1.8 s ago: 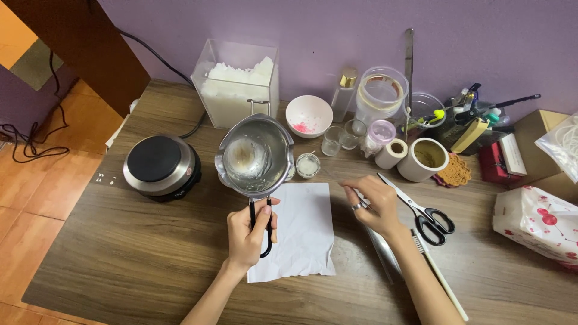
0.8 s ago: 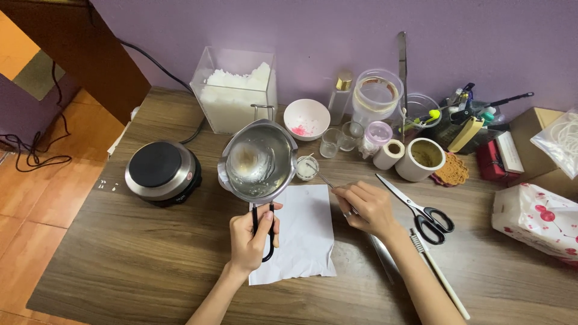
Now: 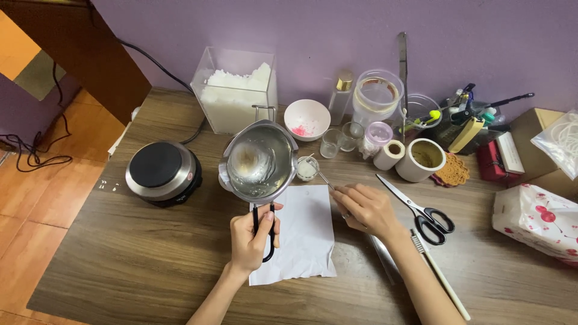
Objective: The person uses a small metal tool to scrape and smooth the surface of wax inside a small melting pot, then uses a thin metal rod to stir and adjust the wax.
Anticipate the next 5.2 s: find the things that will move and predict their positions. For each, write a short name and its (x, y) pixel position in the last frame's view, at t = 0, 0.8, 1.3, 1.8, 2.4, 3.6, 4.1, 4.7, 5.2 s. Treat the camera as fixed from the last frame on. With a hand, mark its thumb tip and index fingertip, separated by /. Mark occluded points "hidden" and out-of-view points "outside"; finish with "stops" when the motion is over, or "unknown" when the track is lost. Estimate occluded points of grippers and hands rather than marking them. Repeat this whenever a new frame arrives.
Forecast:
steel melting pot with black handle: (259, 162) (259, 163) (260, 162) (261, 164) (261, 164) (261, 163) (263, 165) (282, 172) (288, 176)
thin metal stirring tool: (331, 186) (331, 186) (329, 188) (329, 189) (329, 189) (328, 189) (365, 180) (334, 186) (319, 199)
left hand: (270, 212)/(283, 212) (270, 211)/(283, 212) (270, 211)/(283, 213) (271, 212)/(284, 214) (272, 212)/(284, 216) (271, 212)/(284, 216) (272, 212)/(283, 216) (285, 222)/(295, 224) (288, 227)/(297, 224)
right hand: (340, 199)/(333, 193) (340, 194)/(336, 192) (342, 197)/(334, 194) (340, 199)/(331, 194) (340, 198)/(331, 196) (341, 197)/(334, 196) (368, 171)/(360, 172) (344, 195)/(338, 193) (326, 210)/(320, 206)

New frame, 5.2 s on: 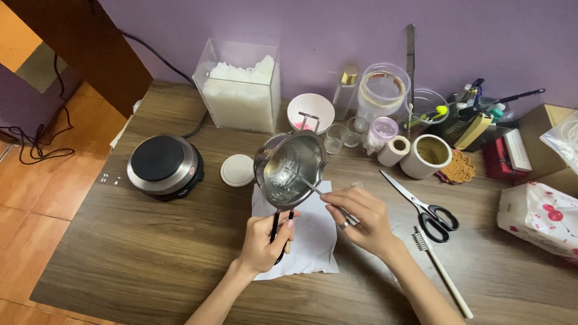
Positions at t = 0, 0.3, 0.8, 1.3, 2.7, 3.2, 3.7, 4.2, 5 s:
thin metal stirring tool: (322, 194) (330, 190) (329, 191) (323, 199) (329, 196) (341, 179) (341, 192) stops
right hand: (329, 206)/(323, 201) (333, 202)/(327, 196) (333, 204)/(327, 199) (331, 205)/(324, 198) (333, 204)/(325, 199) (350, 190)/(338, 185) (348, 199)/(338, 194) (345, 201)/(330, 195) (341, 202)/(333, 199)

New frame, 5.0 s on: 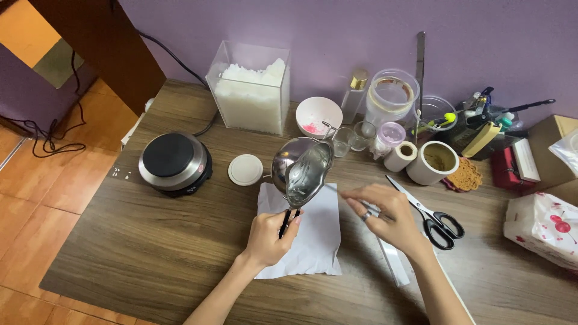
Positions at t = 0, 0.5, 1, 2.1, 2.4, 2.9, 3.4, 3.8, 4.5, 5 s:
steel melting pot with black handle: (302, 172) (304, 172) (301, 172) (299, 170) (298, 171) (298, 172) (294, 169) (293, 168) (308, 174) (331, 199)
thin metal stirring tool: (344, 195) (352, 190) (344, 192) (339, 191) (339, 192) (346, 180) (343, 193) (343, 184) (355, 188) (363, 199)
left hand: (297, 219)/(300, 222) (296, 219)/(300, 221) (296, 218)/(301, 219) (294, 217)/(300, 220) (294, 218)/(300, 218) (295, 219)/(299, 220) (292, 217)/(294, 229) (289, 216)/(297, 220) (300, 221)/(298, 240) (311, 232)/(297, 259)
right hand: (347, 204)/(339, 200) (352, 195)/(344, 190) (347, 203)/(339, 200) (347, 204)/(335, 199) (348, 206)/(334, 199) (349, 191)/(344, 183) (347, 198)/(342, 189) (349, 195)/(341, 189) (359, 193)/(355, 190) (362, 204)/(360, 205)

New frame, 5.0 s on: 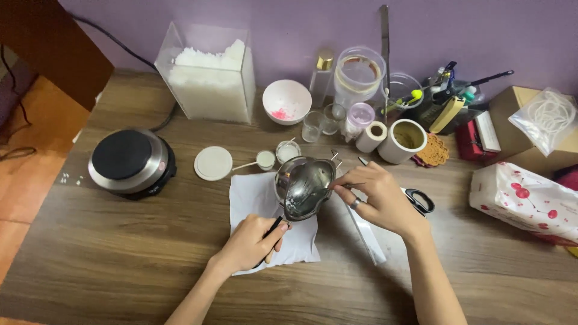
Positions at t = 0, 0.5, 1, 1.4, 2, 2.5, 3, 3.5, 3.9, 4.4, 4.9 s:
steel melting pot with black handle: (304, 187) (306, 191) (304, 187) (302, 186) (301, 184) (302, 186) (302, 187) (238, 213) (226, 216) (303, 198) (311, 199)
thin metal stirring tool: (337, 184) (331, 188) (334, 178) (329, 183) (326, 180) (326, 176) (327, 177) (259, 189) (247, 202) (331, 183) (339, 176)
left hand: (286, 223)/(274, 251) (285, 230)/(276, 256) (287, 220)/(283, 244) (285, 215)/(289, 234) (285, 216)/(290, 233) (286, 217)/(288, 234) (284, 216)/(287, 236) (209, 258)/(224, 263) (217, 250)/(234, 259) (281, 224)/(289, 243) (286, 225)/(288, 246)
right hand: (336, 189)/(334, 190) (332, 190)/(331, 190) (331, 187)/(328, 184) (330, 184)/(326, 183) (329, 184)/(326, 181) (328, 180)/(325, 179) (330, 177)/(327, 174) (254, 194)/(255, 191) (253, 195)/(256, 195) (333, 179)/(332, 182) (343, 176)/(339, 178)

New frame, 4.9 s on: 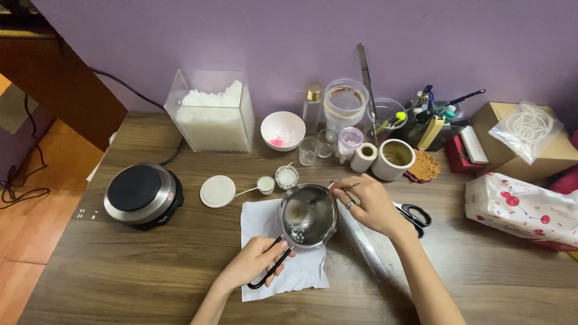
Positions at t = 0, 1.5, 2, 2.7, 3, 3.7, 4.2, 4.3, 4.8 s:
thin metal stirring tool: (331, 192) (334, 196) (330, 198) (333, 195) (331, 196) (327, 199) (327, 199) (333, 194) (322, 203)
left hand: (287, 241)/(290, 262) (286, 240)/(285, 255) (283, 239)/(281, 254) stops

